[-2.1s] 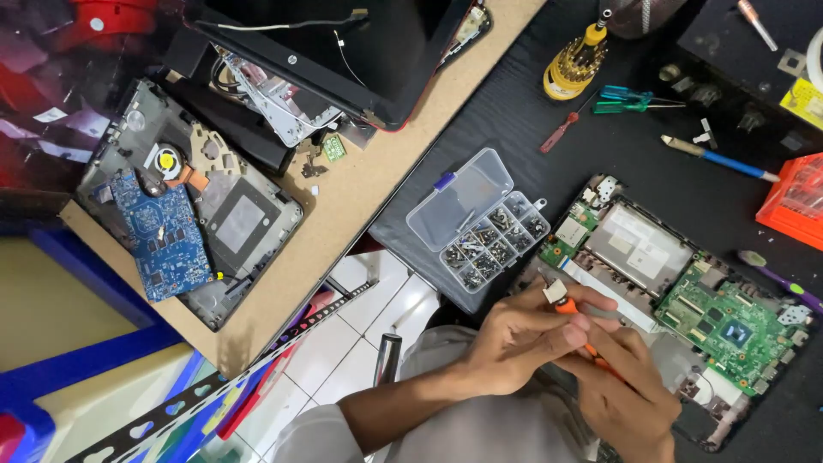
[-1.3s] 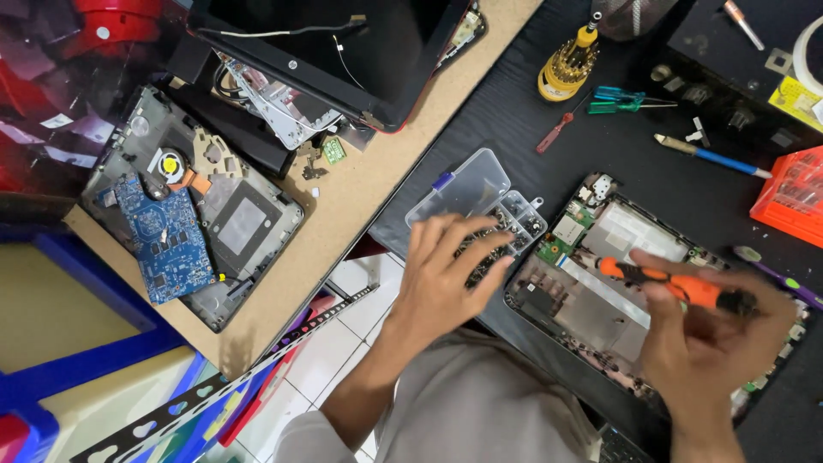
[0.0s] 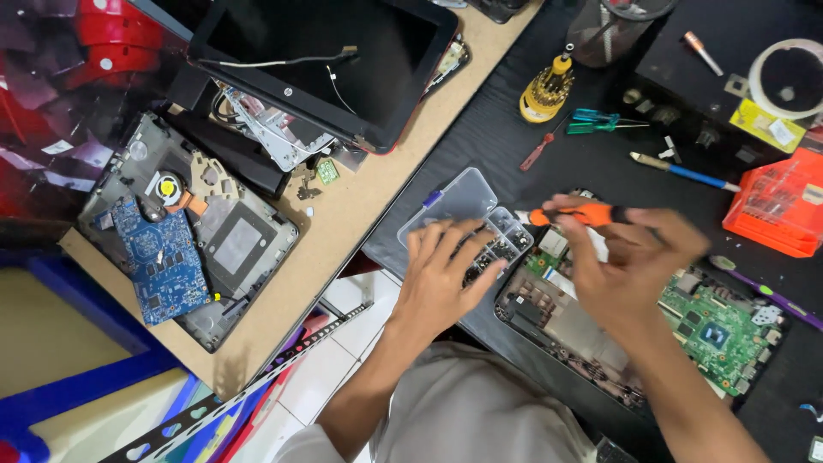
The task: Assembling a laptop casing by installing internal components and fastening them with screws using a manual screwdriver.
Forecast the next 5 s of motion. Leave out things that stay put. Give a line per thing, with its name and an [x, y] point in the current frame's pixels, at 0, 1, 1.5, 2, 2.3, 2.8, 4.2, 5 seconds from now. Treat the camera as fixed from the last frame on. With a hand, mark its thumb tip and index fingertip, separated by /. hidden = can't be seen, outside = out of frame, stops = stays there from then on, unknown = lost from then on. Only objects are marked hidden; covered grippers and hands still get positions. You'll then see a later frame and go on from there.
orange and black screwdriver: [579, 215] [807, 414] outside outside outside outside outside outside
tiny metal screw: hidden [697, 387] [728, 400] [735, 399] [760, 407] [752, 401] [738, 402] hidden
left hand: [504, 261]/[493, 235] [692, 391]/[686, 383] [721, 415]/[723, 396] [735, 407]/[740, 398] [745, 409]/[762, 397] [739, 404]/[740, 386] [720, 383]/[731, 392] [757, 409]/[786, 376]
right hand: [568, 222]/[628, 226] outside outside outside outside outside outside outside

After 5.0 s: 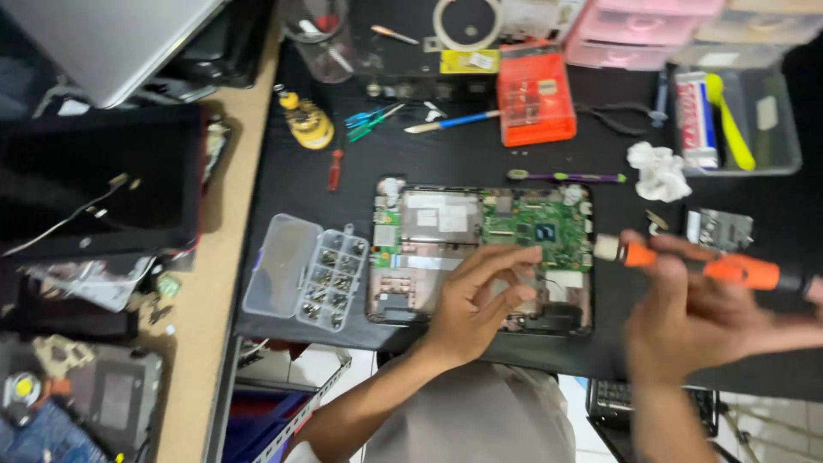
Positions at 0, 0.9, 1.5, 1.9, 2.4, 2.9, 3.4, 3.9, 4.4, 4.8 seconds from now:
orange and black screwdriver: [705, 265] [640, 221] [621, 225] [605, 230] [599, 231] [597, 234] stops
left hand: [524, 294]/[536, 254] [567, 273]/[576, 251] [537, 280]/[573, 246] [534, 285]/[573, 247] stops
right hand: [667, 251]/[780, 277] [611, 227]/[676, 206] [613, 235]/[638, 214] [653, 242]/[623, 239] [660, 244]/[615, 219] [638, 231]/[618, 223] [653, 238]/[608, 211] [656, 241]/[594, 231] [659, 245]/[579, 222] [658, 249]/[622, 254]

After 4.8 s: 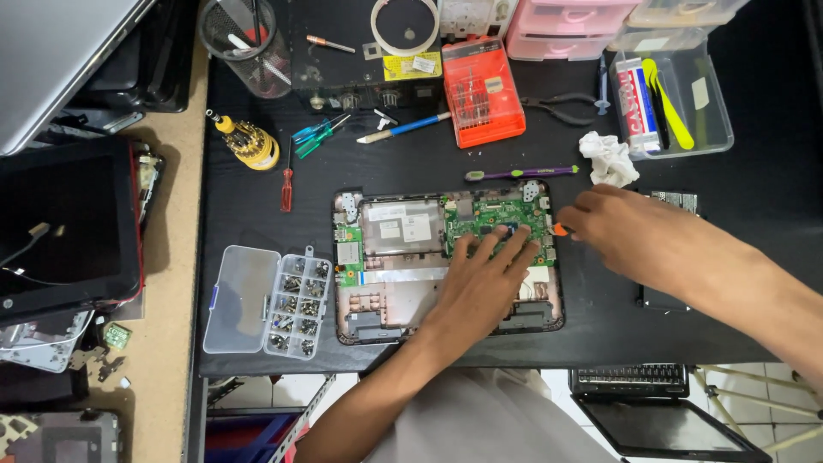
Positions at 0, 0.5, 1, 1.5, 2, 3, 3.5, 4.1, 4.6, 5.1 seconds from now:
orange and black screwdriver: [562, 229] [560, 228] [561, 230] [588, 212] [591, 207] [583, 206] [572, 205] [550, 209] stops
left hand: [508, 281]/[535, 245] [509, 279]/[535, 246] [511, 281]/[536, 246] [502, 279]/[534, 245] [545, 269]/[548, 230] [542, 269]/[540, 228] stops
right hand: [620, 235]/[587, 243] [608, 233]/[577, 232] [604, 228]/[584, 234] [611, 225]/[589, 210] [596, 221]/[580, 198] [586, 220]/[574, 200] [565, 200]/[607, 226] [582, 206]/[586, 215] [550, 199]/[595, 214] [617, 182]/[538, 198]

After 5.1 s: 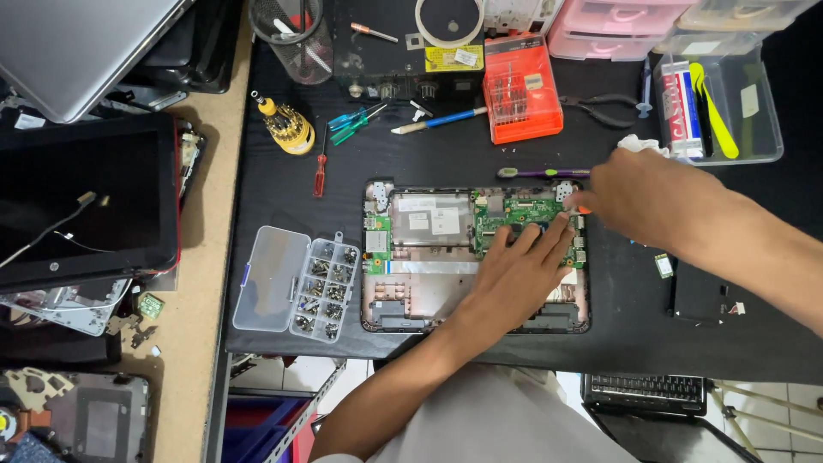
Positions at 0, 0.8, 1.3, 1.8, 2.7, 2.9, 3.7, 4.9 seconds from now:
orange and black screwdriver: [585, 208] [595, 205] [588, 209] [584, 208] [589, 208] [590, 208] [575, 305] [439, 261]
left hand: [568, 269]/[570, 227] [569, 268]/[571, 227] [571, 269]/[572, 228] [568, 270]/[571, 228] [570, 270]/[571, 229] [569, 271]/[571, 230] [483, 294]/[499, 291] [352, 285]/[329, 263]
right hand: [655, 186]/[569, 198] [590, 219]/[578, 185] [584, 193]/[585, 170] [593, 208]/[573, 182] [566, 208]/[575, 165] [602, 207]/[598, 203] [553, 318]/[554, 290] [427, 267]/[439, 247]

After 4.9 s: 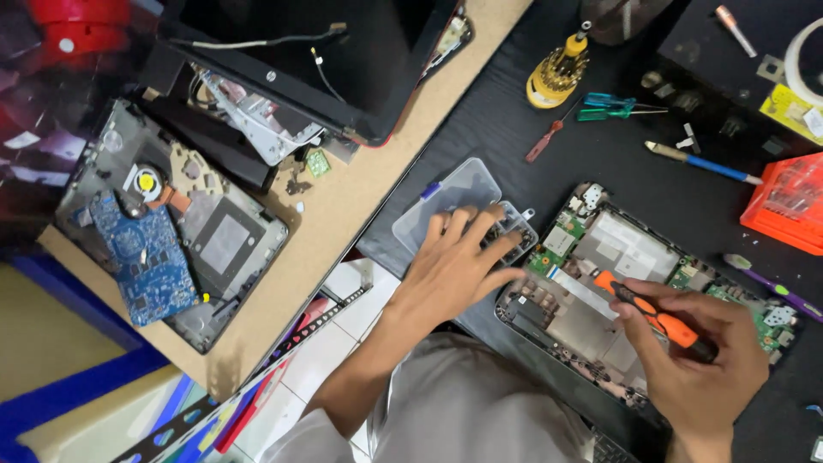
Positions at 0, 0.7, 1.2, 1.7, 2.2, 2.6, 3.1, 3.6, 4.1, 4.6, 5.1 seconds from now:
orange and black screwdriver: [653, 315] [576, 222] [563, 227] [610, 223] [655, 235] [656, 237] [646, 237] [674, 245] [817, 378] outside outside
tiny metal screw: hidden hidden hidden hidden hidden [548, 243] [546, 240] [584, 273] [637, 320] [691, 379] [716, 424]
left hand: [524, 271]/[514, 237] [524, 263]/[524, 230] [524, 261]/[522, 235] [525, 264]/[521, 234] [542, 255]/[545, 227] [540, 252]/[543, 236] [540, 258]/[545, 257] [545, 254]/[545, 255] [609, 292]/[635, 311] [676, 368]/[686, 367] [695, 423]/[707, 412]
right hand: [628, 310]/[666, 304] [561, 239]/[602, 215] [545, 233]/[572, 217] [590, 233]/[666, 224] [644, 231]/[722, 241] [646, 236]/[722, 244] [636, 234]/[713, 246] [656, 242]/[743, 258] [815, 367]/outside outside outside

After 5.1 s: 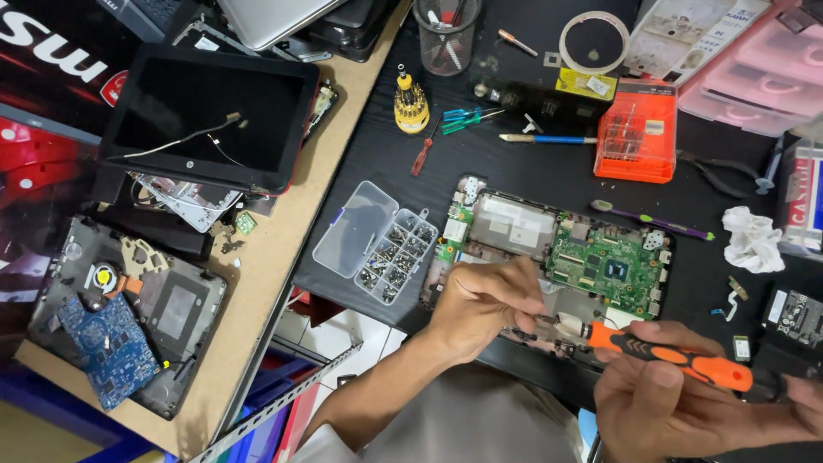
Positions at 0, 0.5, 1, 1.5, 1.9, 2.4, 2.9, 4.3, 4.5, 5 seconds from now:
orange and black screwdriver: [675, 360] [678, 371] [690, 399] [713, 364] outside [738, 255] [730, 250] [684, 254] [678, 258] hidden
tiny metal screw: [544, 318] [553, 322] [571, 335] hidden hidden hidden hidden hidden hidden hidden
left hand: [531, 323]/[535, 310] [550, 327]/[545, 314] [564, 335]/[571, 325] [585, 349]/[605, 299] [612, 330]/[625, 297] [649, 330]/[652, 278] [662, 327]/[658, 279] [644, 324]/[653, 276] stops
right hand: [671, 357]/[818, 396] [648, 359]/[630, 414] [675, 391]/[667, 381] [712, 361]/[798, 374] [814, 291]/outside [726, 265]/[796, 257] [707, 251]/[774, 232] [704, 263]/[695, 240] [681, 256]/[713, 257] [670, 260]/[702, 272]

